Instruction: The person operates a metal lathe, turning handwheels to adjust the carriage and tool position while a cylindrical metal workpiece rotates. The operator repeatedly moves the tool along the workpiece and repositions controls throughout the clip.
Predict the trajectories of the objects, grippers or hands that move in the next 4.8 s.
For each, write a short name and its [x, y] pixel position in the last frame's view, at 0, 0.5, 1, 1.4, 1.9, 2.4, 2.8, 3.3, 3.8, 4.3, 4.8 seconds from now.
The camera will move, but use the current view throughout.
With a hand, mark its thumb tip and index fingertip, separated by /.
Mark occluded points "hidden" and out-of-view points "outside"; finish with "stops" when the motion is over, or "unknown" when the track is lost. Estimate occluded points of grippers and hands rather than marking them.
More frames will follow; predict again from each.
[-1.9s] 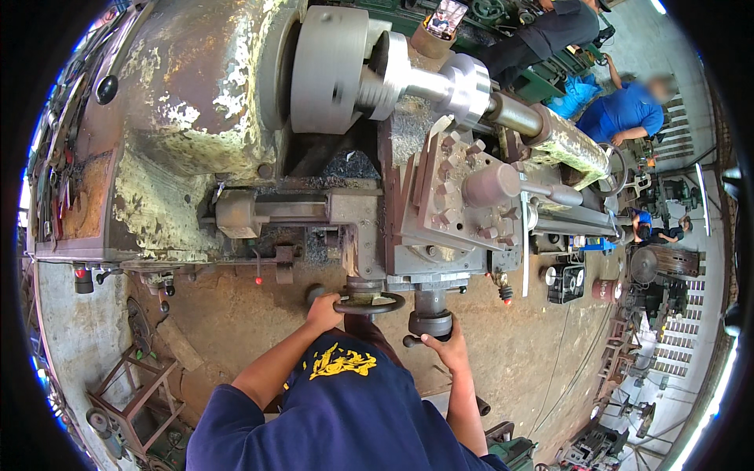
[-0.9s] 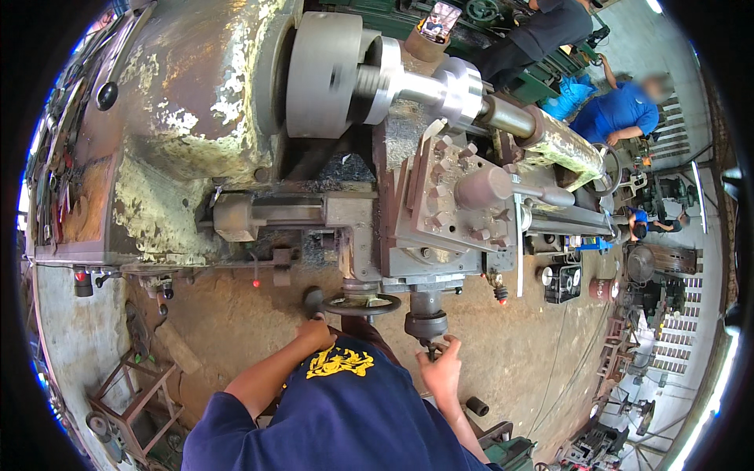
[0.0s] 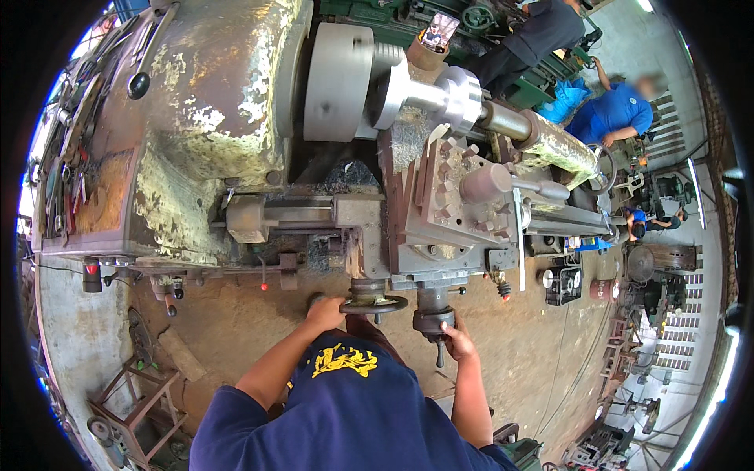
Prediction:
left hand: [344, 312]/[343, 303] [343, 313]/[342, 302] [351, 336]/[336, 330] [424, 330]/[418, 327] [441, 327]/[439, 317] [427, 327]/[432, 315] [424, 332]/[427, 320] [437, 335]/[436, 323] [424, 337]/[424, 322] [425, 342]/[422, 323] [407, 352]/[399, 336]
right hand: [441, 325]/[441, 307] [440, 325]/[440, 307] [423, 329]/[449, 310] [431, 334]/[442, 312] [420, 351]/[443, 330] [426, 339]/[437, 319] [429, 349]/[450, 338] [406, 354]/[403, 358] [425, 352]/[425, 355] stops

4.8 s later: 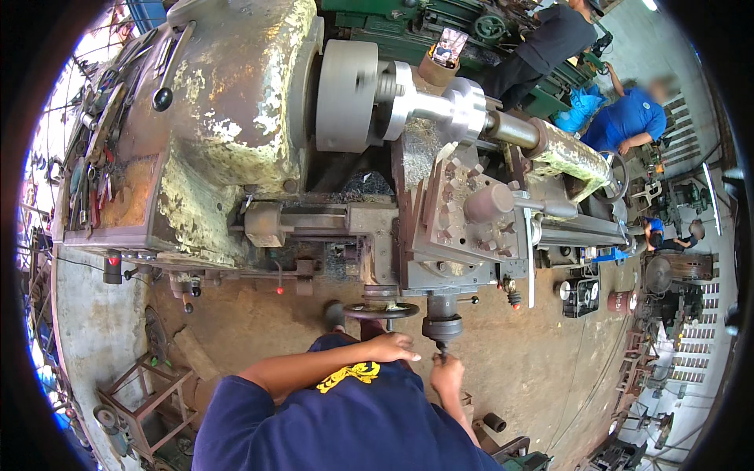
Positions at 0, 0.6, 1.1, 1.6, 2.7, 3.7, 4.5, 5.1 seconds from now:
small lever with black ball knob: [472, 299] [472, 299] [472, 299] [472, 299] [472, 299] [472, 299] [462, 303] [458, 312]
left hand: [416, 358]/[410, 342] [336, 344]/[327, 329] [357, 321]/[351, 307] [354, 320]/[350, 310] [358, 320]/[352, 311] [357, 320]/[351, 308] [360, 324]/[351, 309] [325, 327]/[315, 313]
right hand: [436, 355]/[438, 358] [435, 353]/[439, 358] [427, 349]/[437, 337] [437, 344]/[452, 337] [451, 338]/[445, 336] [455, 336]/[442, 333] [455, 294]/[459, 296] [448, 310]/[451, 312]

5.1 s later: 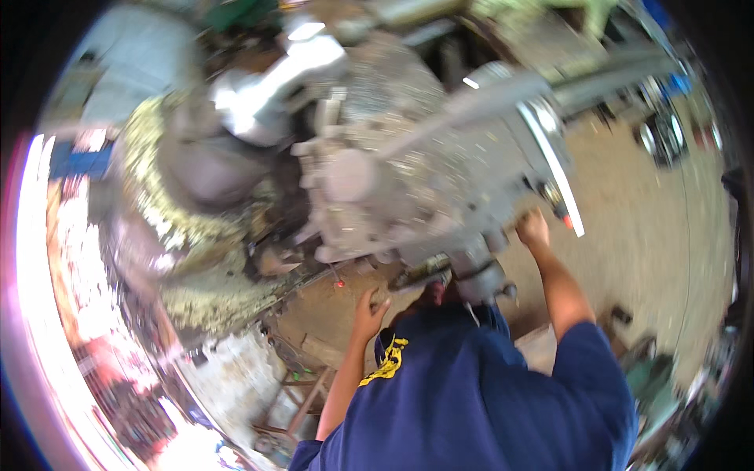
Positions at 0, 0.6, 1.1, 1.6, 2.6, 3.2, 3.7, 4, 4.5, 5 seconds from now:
large spoked carriage handwheel: [418, 273] [418, 273] [418, 273] [415, 278] [433, 260] [437, 258] [436, 258] [437, 257] stops
small lever with black ball knob: [527, 226] [538, 210] [527, 222] [512, 225] [521, 221] stops
left hand: [384, 306]/[374, 294] [215, 345]/[212, 346] [219, 346]/[193, 352] [404, 302]/[395, 282] [420, 281]/[404, 265] [410, 286]/[402, 274] [408, 287]/[401, 274] [410, 288]/[401, 271] [413, 287]/[404, 270] [422, 283]/[410, 265]
right hand: [517, 225]/[523, 225] [529, 204]/[535, 207] [515, 217]/[524, 216] [507, 219]/[510, 221] [484, 264]/[498, 249] [463, 282]/[498, 244] [465, 282]/[502, 239] [465, 284]/[503, 236] stops

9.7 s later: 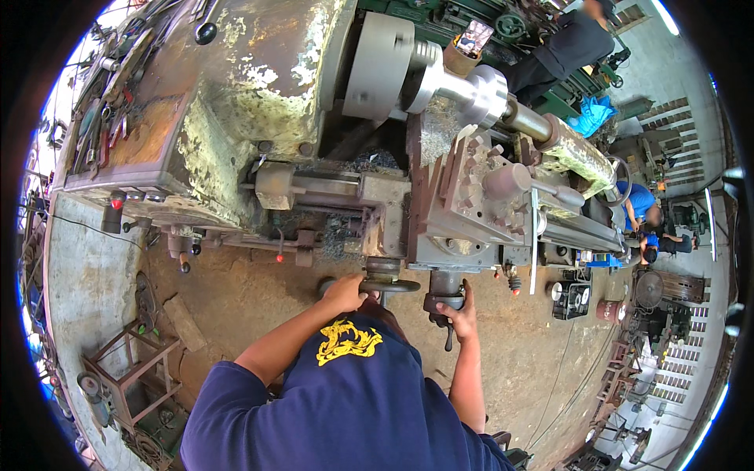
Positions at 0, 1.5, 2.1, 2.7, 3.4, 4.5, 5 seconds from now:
left hand: [367, 296]/[361, 278] [287, 348]/[281, 339] [284, 361]/[283, 354] [283, 359]/[282, 349] [277, 355]/[279, 345] [279, 350]/[277, 343] [291, 348]/[289, 339]
right hand: [438, 305]/[465, 281] [424, 339]/[425, 336] [371, 387]/[374, 381] [377, 397]/[379, 396] [377, 392]/[376, 391] [376, 391]/[375, 391] [391, 377]/[390, 376]

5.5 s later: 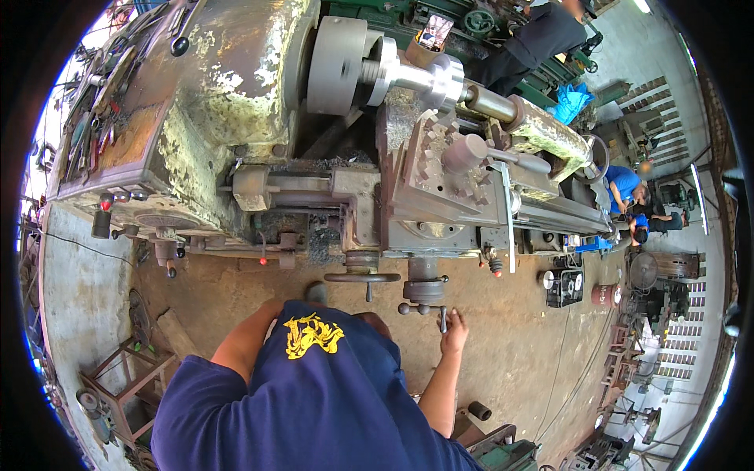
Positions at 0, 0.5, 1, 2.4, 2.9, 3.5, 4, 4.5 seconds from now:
left hand: [288, 313]/[283, 312] [293, 310]/[289, 309] [306, 310]/[299, 308] stops
right hand: [453, 312]/[452, 308] [413, 297]/[446, 277] [407, 295]/[450, 273] [414, 293]/[445, 273] [416, 293]/[442, 272] [419, 293]/[440, 273] [419, 293]/[442, 274] [407, 293]/[450, 269]

